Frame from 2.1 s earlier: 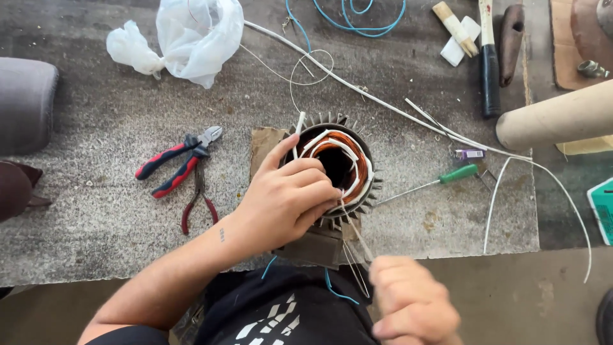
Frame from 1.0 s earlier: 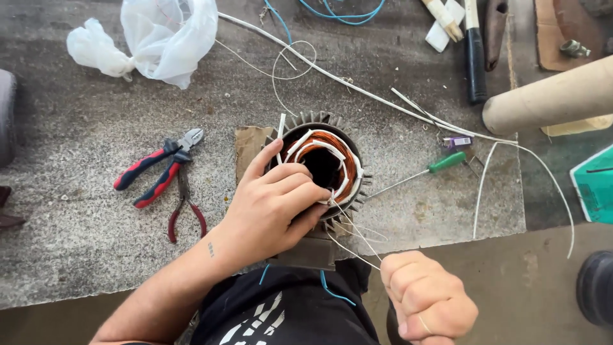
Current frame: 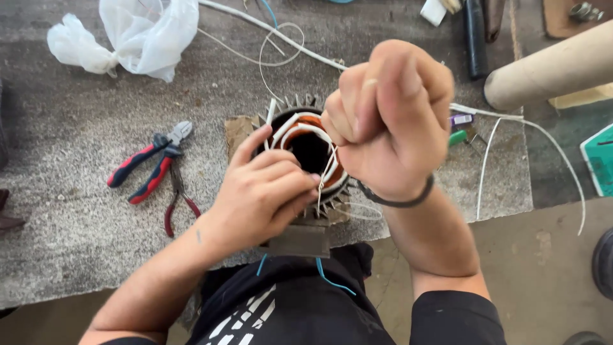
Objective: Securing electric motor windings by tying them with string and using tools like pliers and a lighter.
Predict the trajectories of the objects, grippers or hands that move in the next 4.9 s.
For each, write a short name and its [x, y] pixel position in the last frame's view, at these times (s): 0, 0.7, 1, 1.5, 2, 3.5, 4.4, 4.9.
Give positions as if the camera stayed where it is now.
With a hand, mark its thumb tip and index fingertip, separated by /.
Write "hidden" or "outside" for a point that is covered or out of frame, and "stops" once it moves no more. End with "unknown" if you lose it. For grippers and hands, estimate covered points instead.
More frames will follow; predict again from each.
white tying string: [328, 171] [347, 222] [339, 226] [342, 219] [335, 191] [390, 170] [346, 150] [323, 193]
left hand: [317, 191]/[312, 187] [322, 181]/[322, 183] [323, 183]/[323, 187] [320, 190]/[319, 189] [318, 188]/[313, 189] [330, 206]/[330, 205] [321, 209]/[301, 193] [315, 205]/[303, 194]
right hand: [399, 62]/[371, 123] outside [410, 307]/[401, 326] [506, 150]/[454, 218] [484, 58]/[434, 133] [435, 236]/[494, 189] [363, 238]/[349, 269] [412, 192]/[377, 230]

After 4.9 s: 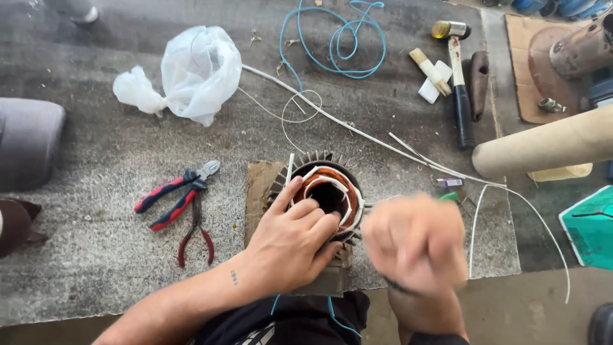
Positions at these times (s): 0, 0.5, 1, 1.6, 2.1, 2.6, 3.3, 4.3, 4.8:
white tying string: [352, 228] [365, 235] hidden hidden [400, 245] stops
mate cup with metal straw: [14, 225] [14, 225] [14, 225] [18, 234] [249, 288] [288, 285] [254, 259] [144, 227] hidden
left hand: [337, 240]/[327, 230] [328, 238]/[326, 233] outside [53, 273]/outside [229, 334]/[174, 254] [252, 277]/[234, 255] [251, 313]/[203, 215] [174, 338]/[154, 284] unknown
right hand: [439, 228]/[405, 259] [450, 268]/[402, 266] unknown

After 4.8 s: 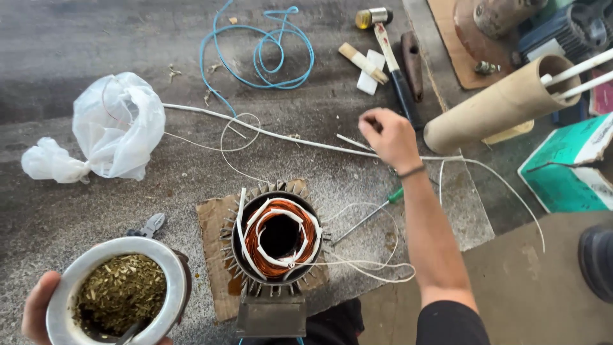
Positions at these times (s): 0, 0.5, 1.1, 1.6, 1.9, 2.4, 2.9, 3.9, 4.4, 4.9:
mate cup with metal straw: hidden hidden [120, 329] outside outside [111, 344] [121, 338] outside outside [123, 343]
taped wooden stick: [363, 63] [351, 54] [386, 299] [328, 279] [345, 289] [330, 268] [337, 289] [325, 277] [335, 297] [323, 293]
right hand: [360, 124]/[361, 120] [352, 63]/[364, 51] [394, 309]/[395, 286] [343, 287]/[338, 269] [368, 291]/[357, 281] [353, 268]/[338, 267] [360, 294]/[344, 278] [351, 284]/[332, 274] [361, 304]/[340, 287] [334, 297]/[331, 281]

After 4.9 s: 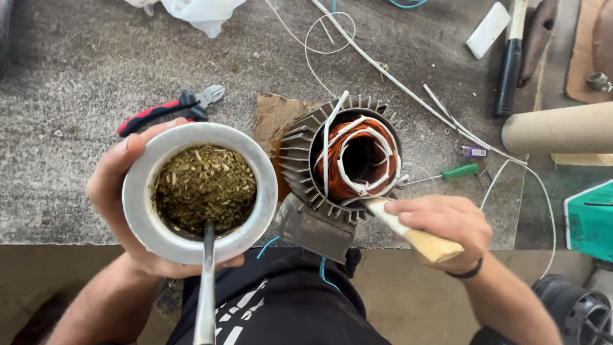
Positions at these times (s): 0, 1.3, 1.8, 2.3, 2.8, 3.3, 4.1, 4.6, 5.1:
mate cup with metal straw: [200, 193] [217, 194] [216, 186] [218, 191] [236, 192] [272, 246] [285, 297] [281, 293] [155, 212]
taped wooden stick: [410, 228] [397, 233] [423, 234] [430, 229] [442, 221] [384, 217] [364, 207] [368, 205] [476, 172]
left hand: [227, 262]/[132, 152] [241, 258]/[155, 148] [241, 255]/[158, 145] [237, 257]/[158, 144] [252, 260]/[179, 146] [280, 314]/[218, 192] outside/[253, 260] outside/[244, 268] [159, 267]/[154, 154]
right hand: [403, 236]/[400, 220] [379, 238]/[389, 224] [415, 257]/[388, 234] [427, 247]/[400, 246] [425, 217]/[409, 247] [466, 248]/[421, 260] [456, 215]/[403, 230] [489, 218]/[423, 223] [502, 151]/[491, 168]

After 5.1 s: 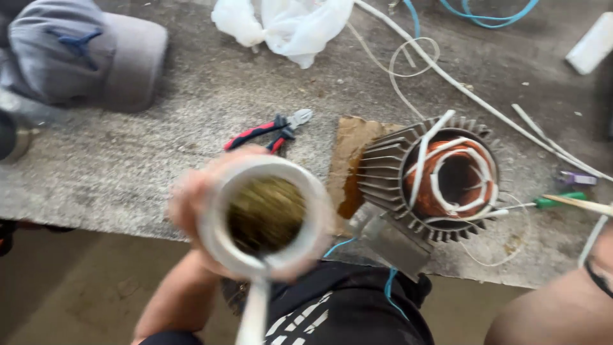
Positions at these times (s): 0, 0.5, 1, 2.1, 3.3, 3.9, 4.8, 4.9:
white tying string: [498, 254] [498, 254] [498, 254] [589, 301] [564, 302] [486, 266] [514, 251] [506, 252]
mate cup with metal straw: [265, 217] [139, 109] [149, 118] stops
taped wooden stick: [580, 204] [511, 142] [498, 153] [506, 151] stops
left hand: [267, 264]/[263, 167] [186, 141]/[110, 102] unknown
right hand: outside/[601, 200] [581, 131]/[550, 140] [512, 196]/[510, 188] outside outside [479, 254]/[489, 248] [605, 313]/[542, 306] [565, 333]/[505, 325]

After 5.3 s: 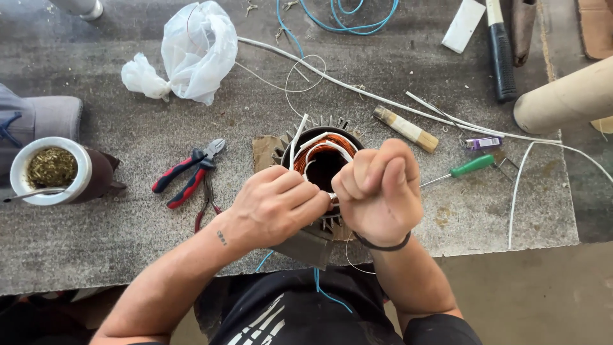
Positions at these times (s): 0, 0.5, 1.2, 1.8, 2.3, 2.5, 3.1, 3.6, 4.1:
white tying string: [335, 198] [344, 220] [386, 239] [389, 233] [376, 252] [373, 254] [371, 258] stops
purple lighter: [484, 143] [484, 143] [471, 149] [481, 170] [377, 206] [368, 206] [347, 206] [343, 204] [381, 205]
left hand: [322, 201]/[319, 204] [332, 200]/[315, 202] [327, 195]/[318, 186] [333, 197]/[331, 193] [316, 197]/[312, 203] [329, 194]/[316, 204] [325, 192]/[305, 198] [285, 184]/[273, 187] [284, 190]/[276, 190]
right hand: [400, 161]/[375, 190] [414, 256]/[383, 269] [469, 155]/[470, 132] [520, 143]/[483, 126] [382, 210]/[359, 196] [375, 207]/[364, 195] [354, 204]/[348, 200] [350, 201]/[345, 199] [388, 209]/[377, 178]

